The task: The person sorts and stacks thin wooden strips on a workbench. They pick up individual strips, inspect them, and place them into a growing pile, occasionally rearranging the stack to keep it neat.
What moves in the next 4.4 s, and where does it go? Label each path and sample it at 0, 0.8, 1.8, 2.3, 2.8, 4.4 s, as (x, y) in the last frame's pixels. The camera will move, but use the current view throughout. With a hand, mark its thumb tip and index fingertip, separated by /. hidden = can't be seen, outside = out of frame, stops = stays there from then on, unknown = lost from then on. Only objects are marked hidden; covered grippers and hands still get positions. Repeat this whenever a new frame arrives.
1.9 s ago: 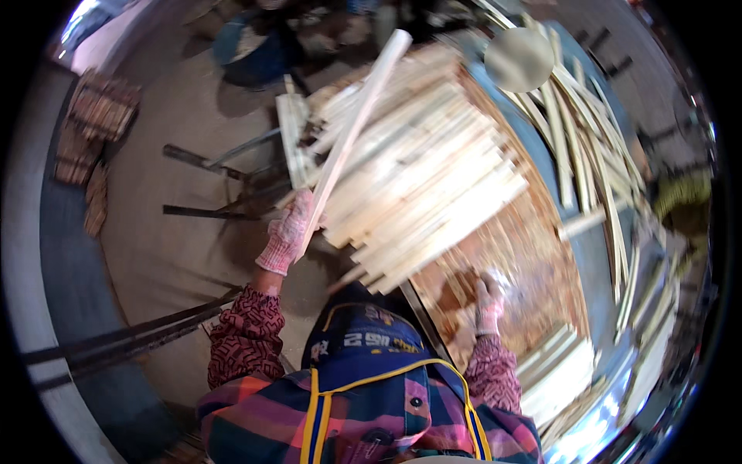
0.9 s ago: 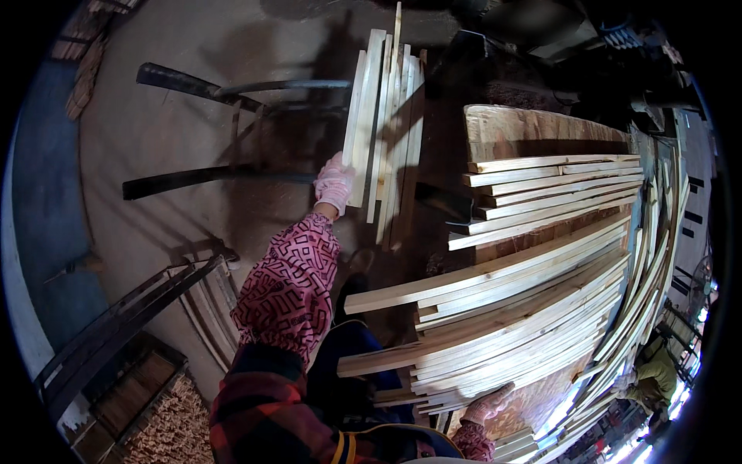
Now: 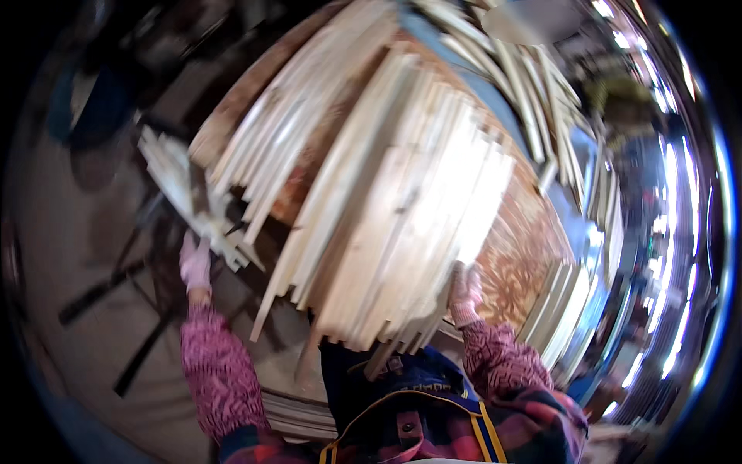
wooden strip: (547, 174) (556, 175) (530, 211) (481, 210) (494, 231) (494, 231)
wooden strip: hidden (592, 180) (568, 199) (502, 214) (485, 229) (485, 229)
wooden strip: hidden (541, 137) (541, 137) (541, 137) (541, 140) (542, 248)
left hand: (205, 235)/(192, 229) (510, 257)/(502, 239) (514, 290)/(503, 278) (470, 305)/(453, 272) (483, 298)/(482, 275) (524, 284)/(508, 278)
right hand: (459, 264)/(466, 259) (551, 194)/(546, 192) (557, 212)/(549, 202) (491, 276)/(487, 265) (555, 170)/(556, 161) (495, 310)/(487, 305)

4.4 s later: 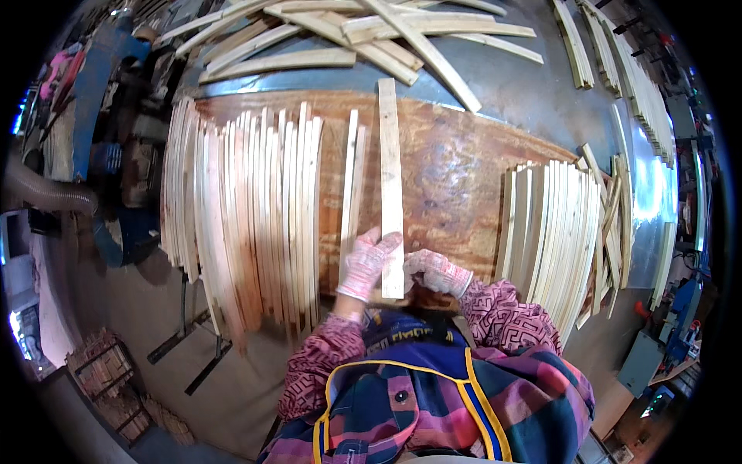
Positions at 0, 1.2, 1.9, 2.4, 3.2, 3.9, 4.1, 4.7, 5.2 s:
wooden strip: (391, 186) (337, 135) (366, 195) (366, 195) (366, 195) hidden hidden hidden hidden
wooden strip: hidden (360, 41) (422, 173) (373, 191) (378, 203) hidden hidden hidden hidden
wooden strip: hidden (408, 60) (408, 60) (408, 60) (427, 146) (387, 195) (377, 200) stops
wooden strip: hidden hidden (436, 135) (436, 135) (436, 135) (423, 125) (431, 162) (403, 189) (403, 189)
wooden strip: hidden (307, 85) (307, 85) (307, 85) (302, 61) (363, 63) (363, 63) (363, 63) hidden
long wooden strip: hidden hidden hidden hidden hidden hidden hidden (359, 29) (432, 58)
left hand: (398, 236)/(398, 233) (339, 222)/(329, 207) (370, 287)/(349, 259) (380, 271)/(344, 248) (314, 113)/(295, 95) (392, 282)/(373, 254) (388, 285)/(369, 257) (403, 277)/(372, 244) (409, 252)/(374, 223)
right hand: (411, 272)/(400, 269) (399, 77)/(412, 55) (452, 226)/(446, 226) (396, 173)/(396, 161) (433, 188)/(418, 168) (460, 184)/(477, 152) (444, 200)/(435, 201) (396, 100)/(412, 70) (465, 105)/(442, 98)

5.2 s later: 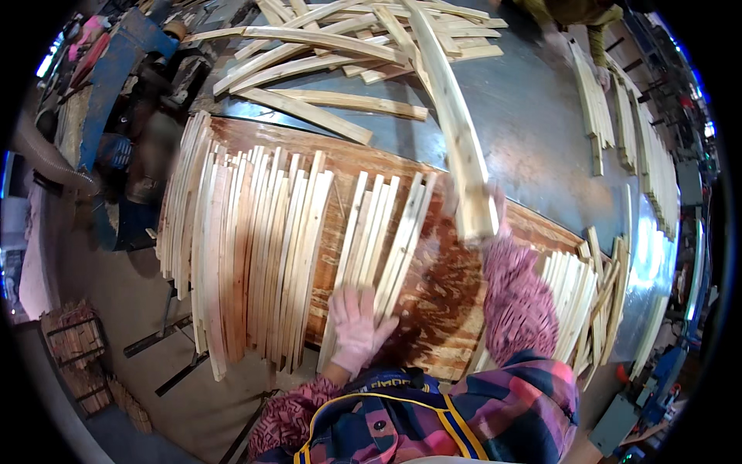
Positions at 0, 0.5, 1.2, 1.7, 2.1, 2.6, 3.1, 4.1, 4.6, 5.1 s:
long wooden strip: (454, 122) (449, 247) (398, 283) hidden hidden hidden hidden hidden hidden hidden
wooden strip: (307, 114) (307, 114) (307, 114) (323, 124) (330, 201) (260, 198) (166, 204) hidden hidden hidden
wooden strip: (348, 102) (348, 102) (348, 102) (348, 102) (348, 102) (336, 104) (384, 194) (316, 268) (258, 249) hidden
wooden strip: hidden hidden hidden hidden hidden hidden hidden hidden (477, 97) (463, 197)
left hand: (397, 321)/(367, 288) (451, 300)/(436, 272) (372, 294)/(343, 269) (378, 297)/(348, 270) (339, 223)/(325, 186) (269, 246)/(271, 236) (166, 241)/(156, 234) (330, 262)/(338, 251) (265, 314)/(249, 296) (240, 313)/(211, 293)
right hand: (480, 183)/(457, 168) (427, 326)/(436, 301) (374, 191)/(378, 179) (405, 166)/(414, 164) (449, 212)/(442, 192) (409, 124)/(413, 102) (437, 282)/(456, 263) (382, 286)/(382, 279) (483, 176)/(510, 159) (458, 295)/(441, 275)

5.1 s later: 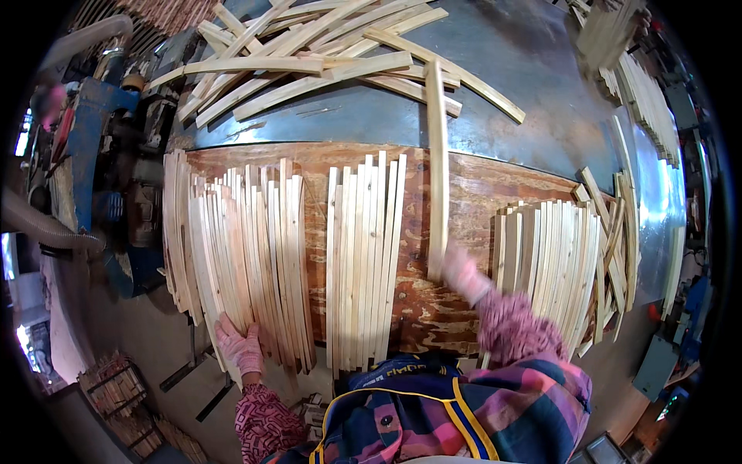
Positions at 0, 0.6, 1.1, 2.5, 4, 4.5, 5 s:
wooden strip: (437, 168) (395, 254) hidden hidden hidden hidden hidden
wooden strip: (325, 81) (325, 81) (300, 85) (406, 241) (406, 241) (406, 241) hidden
wooden strip: hidden hidden hidden (391, 87) (293, 227) (251, 271) hidden
long wooden strip: hidden hidden hidden hidden (388, 117) (451, 221) (409, 208)
left hand: (251, 326)/(221, 313) (209, 301)/(198, 304) (208, 295)/(193, 294) (273, 321)/(251, 306) (320, 330)/(313, 310) (268, 342)/(244, 322) (327, 253)/(338, 228)
right hand: (455, 268)/(434, 251) (336, 133)/(345, 106) (373, 92)/(368, 76) (441, 96)/(442, 88) (454, 173)/(451, 175) (447, 310)/(433, 312) (444, 337)/(437, 317)

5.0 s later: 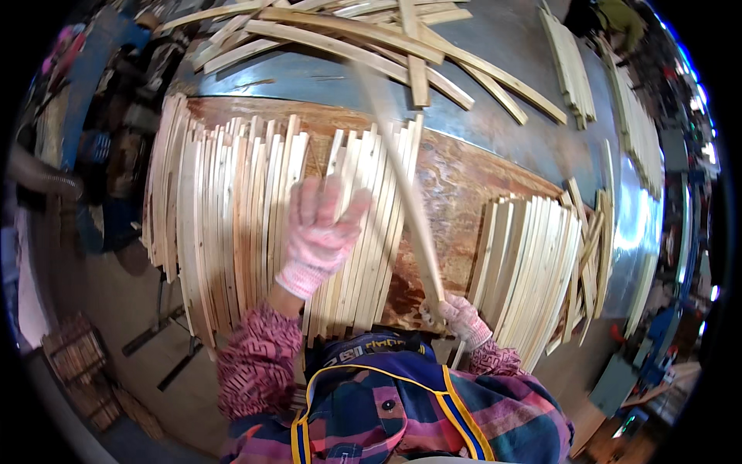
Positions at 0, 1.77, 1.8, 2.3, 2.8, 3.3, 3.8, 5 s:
long wooden strip: (403, 186) (414, 217) (414, 217) (414, 217) (414, 217) (414, 217) (414, 217) hidden
wooden strip: hidden (416, 52) (415, 53) (373, 152) (346, 174) (302, 209) (256, 216) hidden
wooden strip: (413, 52) (413, 52) (413, 52) (413, 52) (425, 41) (424, 203) (445, 246) (308, 206)
left hand: (330, 210)/(348, 184) (249, 275)/(226, 253) (254, 273)/(232, 253) (379, 182)/(380, 168) (351, 220)/(354, 204) (303, 265)/(293, 246) (271, 274)/(250, 245) (305, 251)/(294, 225)
right hand: (432, 309)/(425, 290) (469, 127)/(480, 107) (465, 121)/(475, 101) (405, 177)/(408, 152) (436, 100)/(450, 96) (402, 267)/(418, 264) (414, 298)/(426, 271) (461, 99)/(459, 87)

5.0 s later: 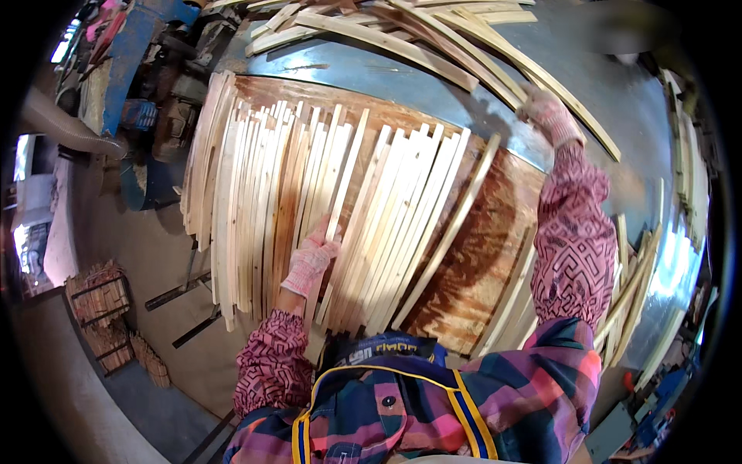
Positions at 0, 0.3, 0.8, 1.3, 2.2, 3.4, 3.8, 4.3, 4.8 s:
wooden strip: (342, 203) (337, 220) (340, 250) (361, 262) hidden hidden hidden hidden hidden
pair of wooden strips: (470, 49) (521, 177) (460, 253) (453, 263) hidden hidden hidden hidden hidden
bundle of wooden strips: (394, 226) (394, 226) (394, 226) (410, 258) (483, 188) (426, 269) (431, 278) (432, 263) (411, 318)
left hand: (334, 245)/(328, 217) (339, 240)/(330, 218) (346, 239)/(353, 229) (367, 232)/(357, 206) (425, 251)/(396, 172) (357, 300)/(368, 277) (358, 301)/(362, 291) (379, 310)/(374, 280) (374, 368)/(364, 314)
right hand: (516, 108)/(514, 95) (472, 273)/(482, 262) (445, 307)/(443, 296) (463, 273)/(470, 262) (546, 253)/(566, 221) (461, 332)/(466, 308) (474, 333)/(479, 324) (469, 309)/(488, 300) (436, 357)/(453, 329)

